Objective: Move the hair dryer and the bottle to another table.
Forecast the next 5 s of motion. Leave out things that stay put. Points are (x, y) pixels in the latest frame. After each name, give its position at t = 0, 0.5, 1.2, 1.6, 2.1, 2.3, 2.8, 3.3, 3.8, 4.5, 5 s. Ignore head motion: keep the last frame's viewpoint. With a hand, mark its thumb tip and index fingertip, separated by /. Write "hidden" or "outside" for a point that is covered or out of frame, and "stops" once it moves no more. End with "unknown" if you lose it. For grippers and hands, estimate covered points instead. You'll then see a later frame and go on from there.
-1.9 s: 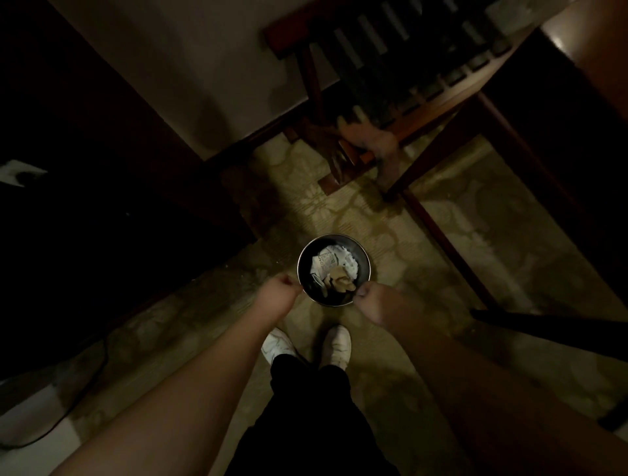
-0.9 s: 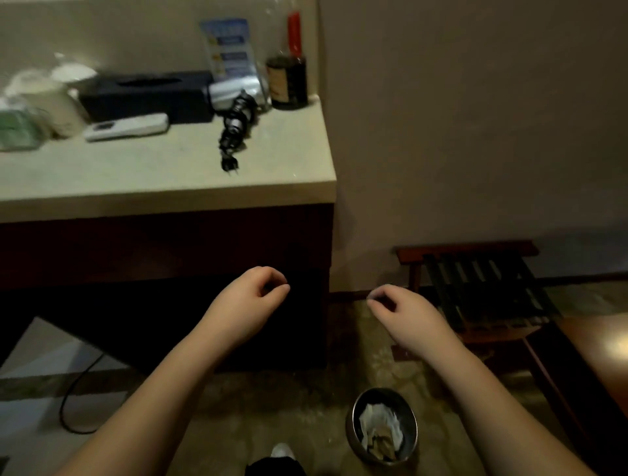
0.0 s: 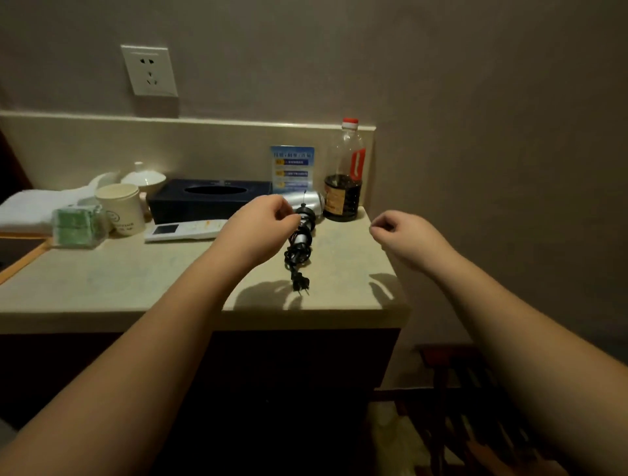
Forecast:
silver hair dryer with black cord: (303, 216) (303, 216) (299, 210) (300, 210) (309, 193) (331, 192) (477, 251) outside outside outside outside
red-capped bottle of dark liquid: (344, 175) (344, 175) (343, 174) (346, 178) (389, 150) (432, 178) (579, 312) outside outside outside outside
left hand: (300, 212)/(295, 210) (309, 230)/(288, 221) (314, 234)/(299, 228) (310, 227)/(298, 226) (315, 214)/(299, 203) (336, 219)/(322, 203) (478, 298)/(461, 267) outside outside outside outside
right hand: (371, 225)/(369, 227) (349, 174)/(369, 164) (350, 156)/(361, 161) (348, 155)/(351, 162) (406, 130)/(397, 138) (452, 157)/(440, 162) outside/(607, 312) outside outside outside outside

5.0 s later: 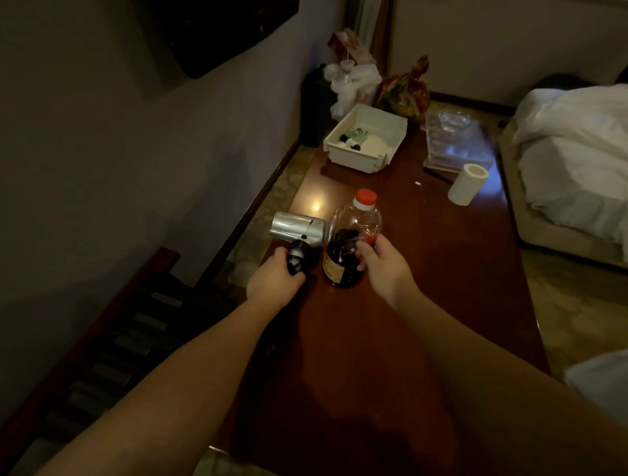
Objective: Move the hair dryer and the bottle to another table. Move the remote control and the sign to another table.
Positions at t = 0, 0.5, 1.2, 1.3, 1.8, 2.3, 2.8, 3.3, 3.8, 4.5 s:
silver hair dryer with black cord: (299, 239) (305, 226) (301, 229) stops
red-capped bottle of dark liquid: (350, 241) (347, 220) stops
left hand: (301, 272)/(288, 256) (308, 256)/(295, 244) (274, 281)/(256, 276) (253, 298)/(235, 289) outside unknown
right hand: (361, 241)/(353, 242) (355, 217)/(351, 218) (370, 248)/(377, 242) (351, 270)/(357, 264) outside unknown

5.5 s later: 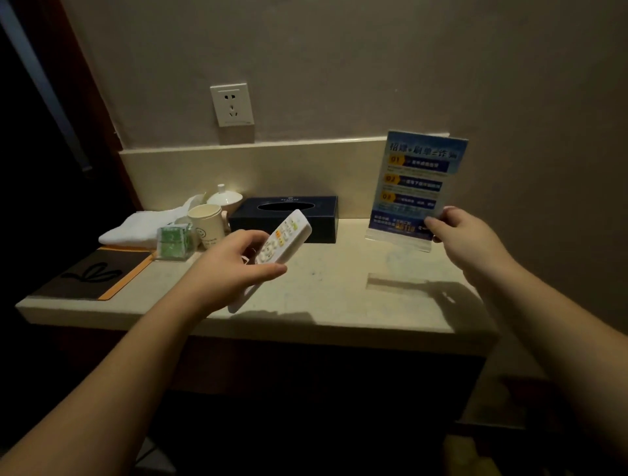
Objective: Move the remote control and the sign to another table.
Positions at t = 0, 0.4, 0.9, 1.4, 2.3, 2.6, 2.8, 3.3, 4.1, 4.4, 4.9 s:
white remote control: (272, 257) (308, 384) outside hidden hidden outside outside outside outside outside outside
blue sign in acrylic stand: (416, 190) (527, 331) outside hidden hidden hidden hidden hidden hidden hidden hidden
left hand: (288, 264)/(277, 231) (330, 391)/(318, 335) outside unknown
right hand: (429, 212)/(422, 212) (539, 363)/(518, 352) outside unknown

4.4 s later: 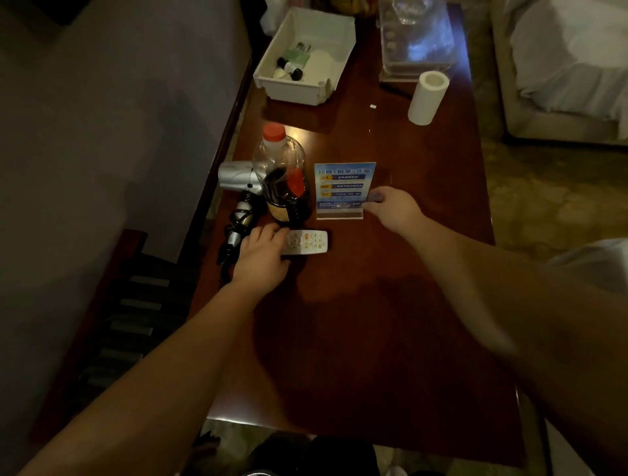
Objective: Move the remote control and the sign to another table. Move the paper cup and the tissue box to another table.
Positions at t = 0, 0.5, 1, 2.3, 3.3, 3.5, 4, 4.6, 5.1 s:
left hand: (287, 257)/(286, 224) (271, 313)/(255, 285) outside unknown
right hand: (363, 200)/(368, 193) (392, 249)/(390, 246) outside unknown

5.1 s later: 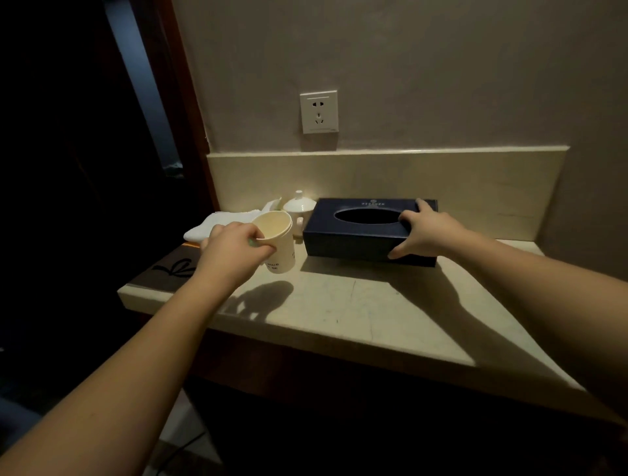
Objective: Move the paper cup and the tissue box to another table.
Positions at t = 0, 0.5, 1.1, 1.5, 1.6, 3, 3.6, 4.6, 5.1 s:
paper cup: (276, 241) (258, 312) outside outside outside hidden hidden hidden hidden
dark blue tissue box: (370, 229) (436, 274) outside hidden hidden hidden hidden hidden hidden
left hand: (272, 240)/(264, 241) (251, 320)/(242, 315) outside outside outside unknown
right hand: (386, 255)/(396, 218) (468, 333)/(495, 264) outside unknown

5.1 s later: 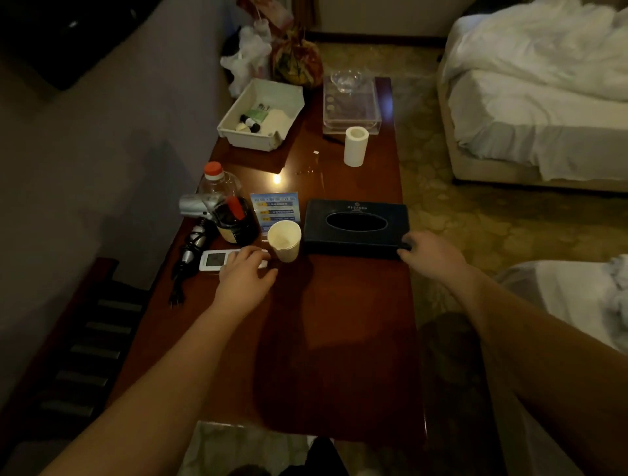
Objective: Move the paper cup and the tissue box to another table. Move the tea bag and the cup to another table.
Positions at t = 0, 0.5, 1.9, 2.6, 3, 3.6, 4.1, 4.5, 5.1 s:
left hand: (274, 266)/(268, 253) (262, 469)/(256, 451) unknown
right hand: (398, 247)/(403, 236) (389, 407)/(385, 390) unknown

